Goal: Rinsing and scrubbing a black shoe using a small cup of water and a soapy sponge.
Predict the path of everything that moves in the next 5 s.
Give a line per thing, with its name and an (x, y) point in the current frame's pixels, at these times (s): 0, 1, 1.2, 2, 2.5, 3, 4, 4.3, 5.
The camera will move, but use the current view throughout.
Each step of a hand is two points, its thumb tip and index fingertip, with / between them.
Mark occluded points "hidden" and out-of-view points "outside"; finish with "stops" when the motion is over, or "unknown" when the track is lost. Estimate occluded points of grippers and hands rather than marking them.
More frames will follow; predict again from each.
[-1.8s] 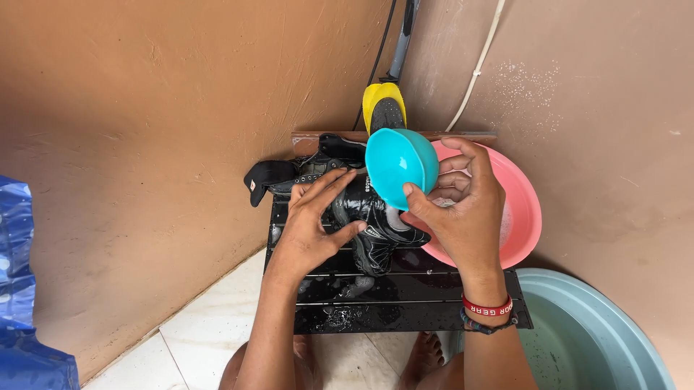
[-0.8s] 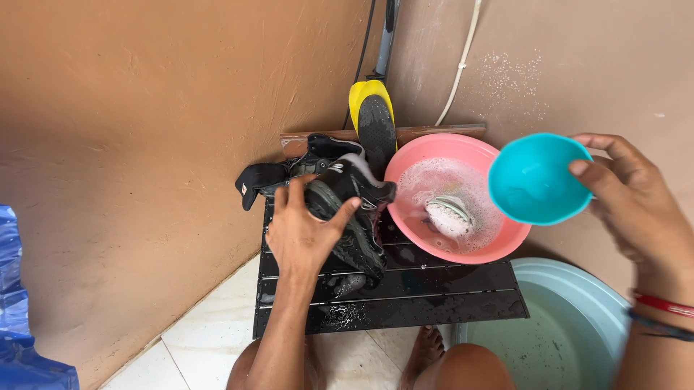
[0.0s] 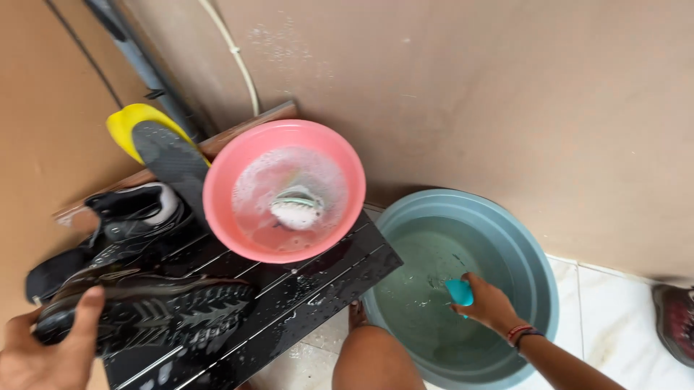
small teal plastic cup: (460, 294) (495, 294) (472, 290) (435, 279) (448, 279) (410, 257) (405, 256) (412, 248) (384, 285)
black hiking shoe: (146, 312) (280, 263) (311, 255) (336, 256) (321, 284) (336, 265) (339, 275) (337, 270) (333, 272)
left hand: (99, 290)/(53, 317) (239, 216)/(212, 240) (282, 205)/(246, 219) (312, 222)/(285, 217) (265, 275)/(294, 226) (291, 234)/(313, 197) (336, 255)/(335, 244) (346, 279)/(356, 266) (358, 344)/(366, 341)
right hand: (451, 307)/(463, 280) (516, 296)/(501, 285) (492, 296)/(476, 274) (451, 290)/(439, 274) (465, 289)/(453, 267) (429, 268)/(418, 245) (425, 269)/(414, 244) (434, 258)/(424, 244) (403, 295)/(392, 273)

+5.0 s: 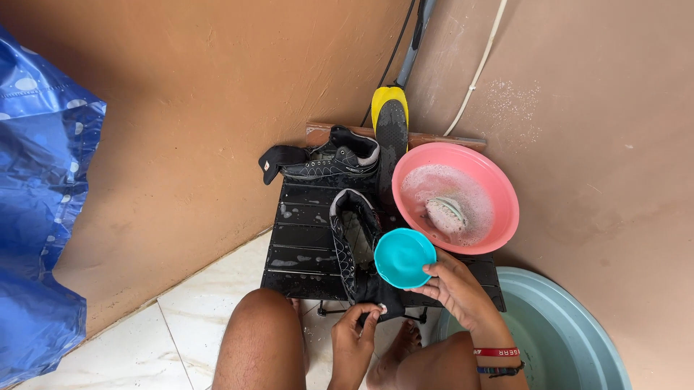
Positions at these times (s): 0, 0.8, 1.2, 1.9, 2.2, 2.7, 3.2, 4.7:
left hand: (375, 311)/(381, 311) (387, 304)/(384, 291) (371, 280)/(391, 284) (376, 287)/(376, 290) (373, 284)/(397, 287) (375, 269)/(386, 271) (371, 267)/(379, 274) (372, 232)/(358, 225)
right hand: (422, 266)/(412, 252) (436, 271)/(430, 247) (431, 271)/(427, 246) (430, 269)/(429, 241) (427, 267)/(428, 240) (433, 262)/(434, 234) (434, 263)/(435, 234) (435, 256)/(437, 242)

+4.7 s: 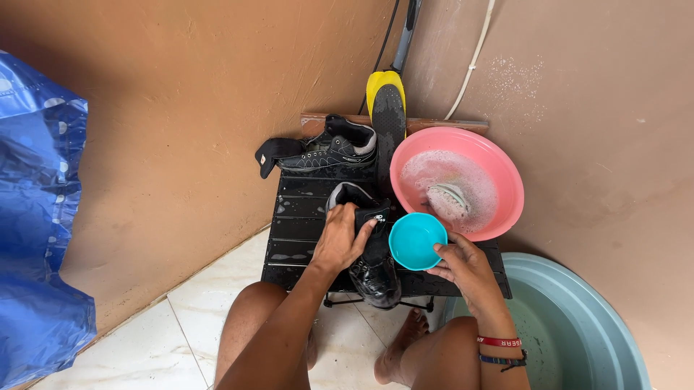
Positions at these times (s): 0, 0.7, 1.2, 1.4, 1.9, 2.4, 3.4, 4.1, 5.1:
small teal plastic cup: (418, 242) (453, 226) (445, 229) (445, 229) (442, 229) (441, 228) (453, 218) (415, 141) (422, 159)
black hiking shoe: (369, 247) (356, 225) (352, 204) (343, 199) (339, 197) (344, 197) (343, 205) (357, 218) (351, 213)
left hand: (372, 223)/(358, 217) (312, 189)/(316, 202) (310, 208)/(315, 215) (306, 207)/(315, 211) (306, 208)/(317, 209) (296, 202)/(301, 204) (291, 195)/(296, 198) (306, 199)/(310, 202) (289, 185)/(297, 195)
right hand: (436, 246)/(439, 231) (476, 233)/(467, 223) (468, 234)/(459, 225) (467, 234)/(459, 225) (464, 234)/(457, 224) (464, 233)/(456, 223) (478, 227)/(468, 214) (431, 152)/(449, 127) (440, 167)/(453, 143)

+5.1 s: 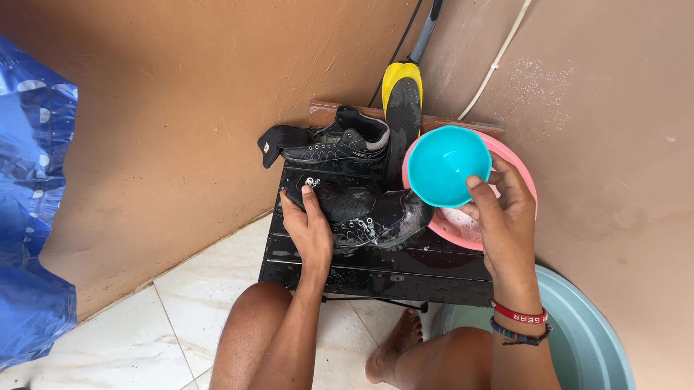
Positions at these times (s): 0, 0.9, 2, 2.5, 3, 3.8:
small teal plastic cup: (449, 167) (426, 202) (451, 205) (442, 219) (441, 221) (428, 232)
black hiking shoe: (363, 217) (352, 234) (338, 235) (334, 239) stops
left hand: (298, 183)/(306, 193) (346, 199)/(340, 202) (390, 248)/(388, 226) (392, 258)/(396, 236) (400, 259)/(394, 228) (405, 249)/(394, 248)
right hand: (471, 178)/(483, 152) (446, 210)/(447, 195) (472, 211)/(471, 199) (465, 222)/(468, 205) (460, 223)/(464, 208) (437, 232)/(448, 213)

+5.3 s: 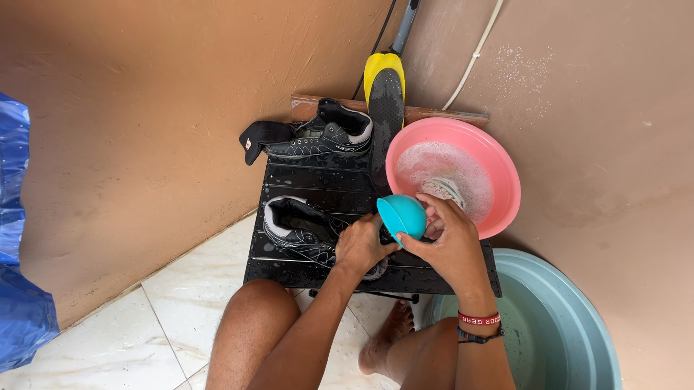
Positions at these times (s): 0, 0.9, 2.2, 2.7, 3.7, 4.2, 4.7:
small teal plastic cup: (402, 219) (440, 207) (428, 205) (429, 206) (519, 221) (495, 270) (472, 251)
black hiking shoe: (320, 235) (328, 238) (331, 232) (329, 228) (320, 211) (325, 210) (322, 204)
left hand: (396, 246)/(383, 218) (355, 233)/(344, 187) (334, 210)/(297, 162) (323, 208)/(311, 186) (345, 231)/(287, 190) (356, 227)/(289, 195) (354, 232)/(286, 191)
right hand: (400, 236)/(421, 194) (455, 207)/(469, 187) (445, 205)/(451, 192) (446, 205)/(450, 192) (528, 226)/(520, 222) (502, 271)/(494, 266) (505, 246)/(513, 243)

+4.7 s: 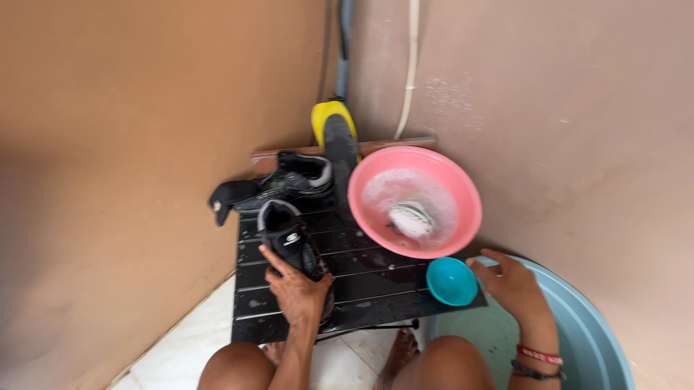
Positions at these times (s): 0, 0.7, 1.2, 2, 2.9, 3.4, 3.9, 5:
black hiking shoe: (295, 255) (285, 249) (283, 246) (270, 255) (277, 258) (278, 228) (258, 164) (251, 169)
black hiking shoe: (280, 186) (265, 184) (269, 185) (303, 188) (332, 201) (352, 192) (368, 176) (316, 257)
left hand: (331, 275)/(257, 249) (319, 276)/(257, 250) (317, 276)/(252, 244) (284, 277)/(257, 276) (301, 246)/(244, 229) (291, 217)/(244, 202) (273, 164)/(232, 143) (225, 182)/(226, 177)
right hand: (469, 260)/(479, 254) (297, 195)/(286, 153) (288, 188)/(294, 174) (336, 185)/(342, 179) (365, 206)/(371, 198) (383, 193)/(390, 196) (404, 182)/(412, 187) (334, 245)/(343, 244)

